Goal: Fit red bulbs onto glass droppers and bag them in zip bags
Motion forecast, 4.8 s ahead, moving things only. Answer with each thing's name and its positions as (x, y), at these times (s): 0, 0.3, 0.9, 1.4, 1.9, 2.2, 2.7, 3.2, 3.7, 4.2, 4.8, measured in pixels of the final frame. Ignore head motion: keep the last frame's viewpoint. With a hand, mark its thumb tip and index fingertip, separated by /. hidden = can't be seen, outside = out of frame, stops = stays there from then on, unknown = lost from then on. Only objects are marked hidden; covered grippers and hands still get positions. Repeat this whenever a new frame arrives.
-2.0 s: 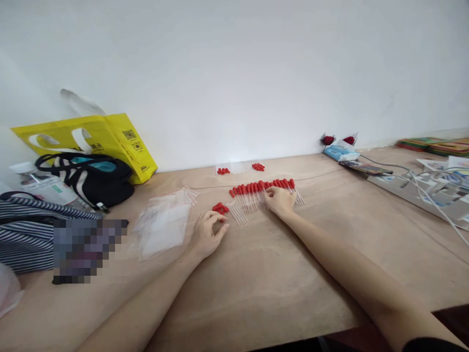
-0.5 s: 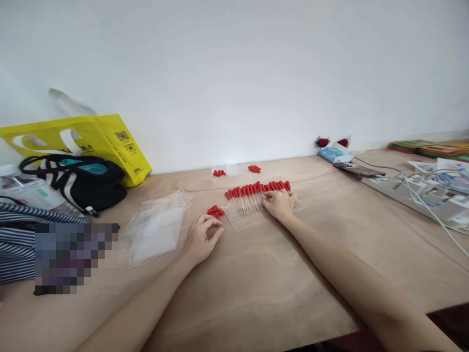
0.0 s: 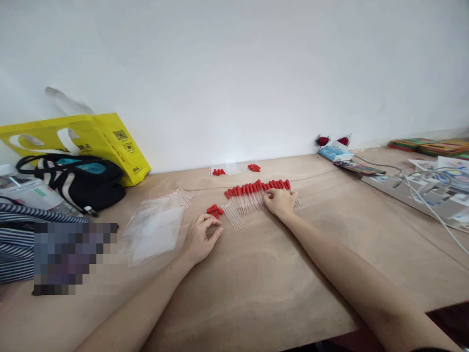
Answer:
red rubber bulb: hidden hidden (208, 208) (204, 208) (225, 238) (224, 239) (228, 231) (230, 237) (230, 246) (230, 238) (234, 195)
clear glass dropper tube: hidden hidden (237, 211) (243, 213) (251, 236) (247, 237) (244, 229) (243, 237) (244, 243) (242, 238) (238, 202)
left hand: (220, 229)/(221, 227) (217, 225)/(218, 222) (211, 209)/(211, 209) (208, 211)/(209, 210) (227, 243)/(232, 236) (229, 239)/(231, 240) (231, 234)/(235, 233) (232, 237)/(234, 238) (235, 246)/(236, 249) (234, 239)/(236, 242) (213, 222)/(209, 214)
right hand: (267, 195)/(266, 194) (267, 195)/(265, 194) (237, 215)/(244, 222) (246, 214)/(249, 221) (263, 238)/(262, 229) (255, 236)/(254, 237) (258, 232)/(249, 230) (252, 242)/(245, 241) (253, 242)/(250, 247) (248, 244)/(247, 243) (233, 199)/(234, 200)

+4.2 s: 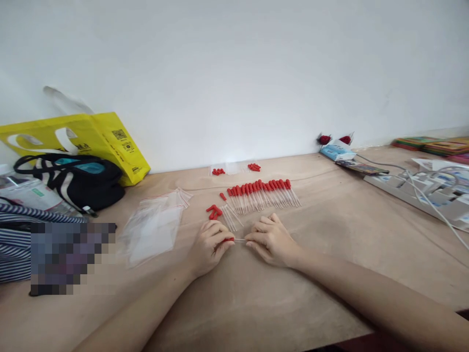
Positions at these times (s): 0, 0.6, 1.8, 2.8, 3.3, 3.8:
red rubber bulb: (229, 240) (234, 195) hidden hidden hidden hidden
clear glass dropper tube: (241, 240) (238, 202) hidden hidden hidden hidden
red rubber bulb: hidden hidden (211, 210) (228, 240) (227, 234) (226, 233)
clear glass dropper tube: hidden hidden (244, 217) (246, 239) (245, 230) (240, 234)
left hand: (233, 240)/(235, 243) (212, 222)/(209, 215) (222, 210)/(215, 214) (232, 241)/(233, 241) (228, 236)/(232, 235) (227, 235)/(231, 235)
right hand: (248, 245)/(246, 244) (232, 199)/(233, 200) (250, 221)/(254, 221) (253, 237)/(257, 237) (255, 232)/(247, 232) (249, 239)/(243, 240)

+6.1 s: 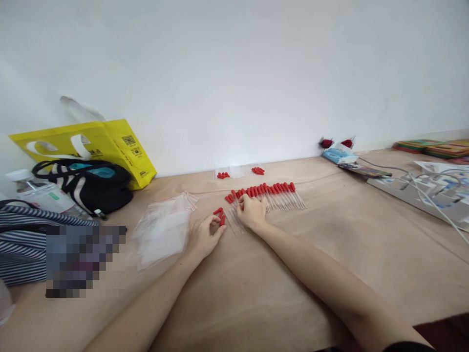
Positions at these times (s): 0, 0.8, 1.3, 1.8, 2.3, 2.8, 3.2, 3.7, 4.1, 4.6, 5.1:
red rubber bulb: (222, 221) (222, 224) (234, 241) (234, 239) (235, 237) (242, 246) (245, 250) (244, 246) (242, 248) (238, 242) (238, 206)
clear glass dropper tube: hidden (237, 217) (260, 217) (254, 234) (247, 239) (253, 246) (255, 249) (254, 246) (254, 247) (252, 240) (248, 218)
left hand: (223, 226)/(221, 223) (224, 226)/(224, 226) (233, 242)/(239, 239) (239, 241)/(237, 240) (239, 237)/(242, 237) (244, 249)/(247, 250) (248, 250)/(250, 253) (246, 247)/(249, 246) (247, 248)/(247, 252) (245, 243)/(243, 246) (230, 227)/(219, 205)
right hand: (240, 205)/(241, 204) (238, 221)/(243, 227) (271, 225)/(263, 223) (265, 238)/(262, 240) (259, 249)/(257, 250) (269, 245)/(259, 248) (263, 248)/(258, 251) (263, 246)/(262, 249) (266, 246)/(264, 250) (261, 243)/(257, 243) (252, 222)/(248, 217)

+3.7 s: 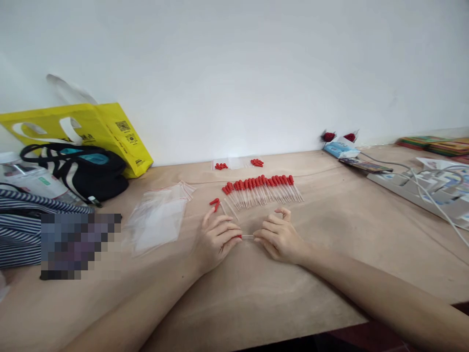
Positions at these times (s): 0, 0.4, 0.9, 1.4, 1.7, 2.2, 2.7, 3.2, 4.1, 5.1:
red rubber bulb: (238, 237) (235, 239) (232, 233) (233, 197) (235, 191) hidden hidden hidden hidden hidden
clear glass dropper tube: (248, 237) (248, 238) (246, 231) (243, 209) hidden hidden hidden hidden hidden hidden
red rubber bulb: (216, 207) (216, 207) (216, 207) (216, 207) (216, 207) (210, 207) (213, 209) (232, 223) (235, 228) (235, 231)
clear glass dropper tube: (232, 209) (232, 209) (232, 209) (232, 209) (230, 207) (228, 203) (233, 203) (252, 220) (246, 230) (249, 230)
left hand: (240, 238)/(243, 236) (240, 239)/(240, 242) (238, 234)/(237, 237) (225, 218)/(214, 196) (216, 217)/(213, 205) (210, 211)/(214, 206) (212, 212)/(214, 210) (229, 227)/(237, 223) (236, 229)/(240, 228) (237, 233)/(239, 229)
right hand: (257, 237)/(256, 240) (259, 237)/(258, 241) (255, 234)/(251, 234) (247, 214)/(244, 209) (237, 195)/(237, 193) (229, 204)/(233, 206) (237, 207)/(241, 207) (266, 224)/(257, 223) (257, 237)/(251, 235) (259, 230)/(254, 230)

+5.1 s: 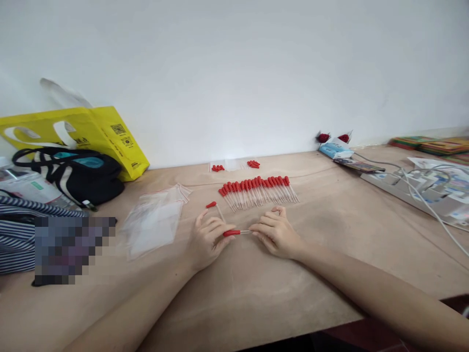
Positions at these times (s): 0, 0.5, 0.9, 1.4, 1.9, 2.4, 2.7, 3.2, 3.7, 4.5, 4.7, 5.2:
red rubber bulb: (231, 233) (230, 239) (229, 240) (228, 229) (234, 183) (233, 183) (233, 183) hidden hidden hidden hidden hidden
clear glass dropper tube: (245, 232) (244, 237) (243, 236) (243, 232) (238, 194) hidden hidden hidden hidden hidden hidden hidden
red rubber bulb: (211, 204) (211, 204) (211, 204) (211, 204) (213, 205) (212, 209) (212, 211) (213, 213) (221, 222) (229, 225) (228, 225) (230, 234)
clear glass dropper tube: (221, 212) (221, 212) (221, 212) (221, 212) (221, 212) (221, 212) (218, 218) (249, 210) (246, 220) (238, 226) (237, 227) (239, 233)
left hand: (233, 235)/(235, 231) (237, 240)/(238, 242) (238, 240)/(237, 243) (227, 226)/(230, 219) (212, 216)/(215, 205) (212, 215)/(214, 206) (210, 215)/(215, 206) (213, 215)/(216, 212) (222, 227)/(225, 217) (230, 227)/(234, 228) (229, 226)/(233, 229) (232, 234)/(234, 238)
right hand: (256, 232)/(251, 232) (252, 238)/(251, 240) (249, 238)/(249, 240) (251, 234)/(247, 233) (239, 194)/(239, 190) (229, 198)/(233, 200) (219, 220)/(227, 221) (263, 212)/(260, 214) (258, 222)/(252, 223) (251, 229)/(245, 229) (250, 233)/(243, 231) (257, 231)/(249, 237)

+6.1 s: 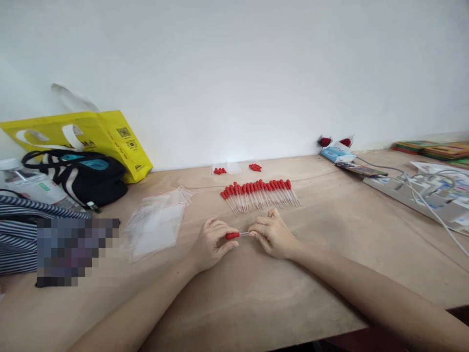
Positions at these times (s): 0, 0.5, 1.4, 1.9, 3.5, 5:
red rubber bulb: (232, 236) (232, 242) (249, 185) (242, 189) hidden hidden
clear glass dropper tube: (245, 234) (245, 239) (253, 195) (246, 198) hidden hidden
clear plastic zip bag: (157, 230) (157, 230) (157, 230) (157, 230) (163, 227) (239, 236)
left hand: (238, 242)/(239, 237) (238, 242)/(238, 245) (228, 232)/(228, 221) (228, 233)/(228, 227) (165, 212)/(158, 221) (226, 243)/(234, 231)
right hand: (252, 232)/(249, 237) (251, 236)/(251, 243) (254, 194)/(254, 191) (243, 194)/(246, 193) (263, 239)/(254, 225) (261, 248)/(250, 240)

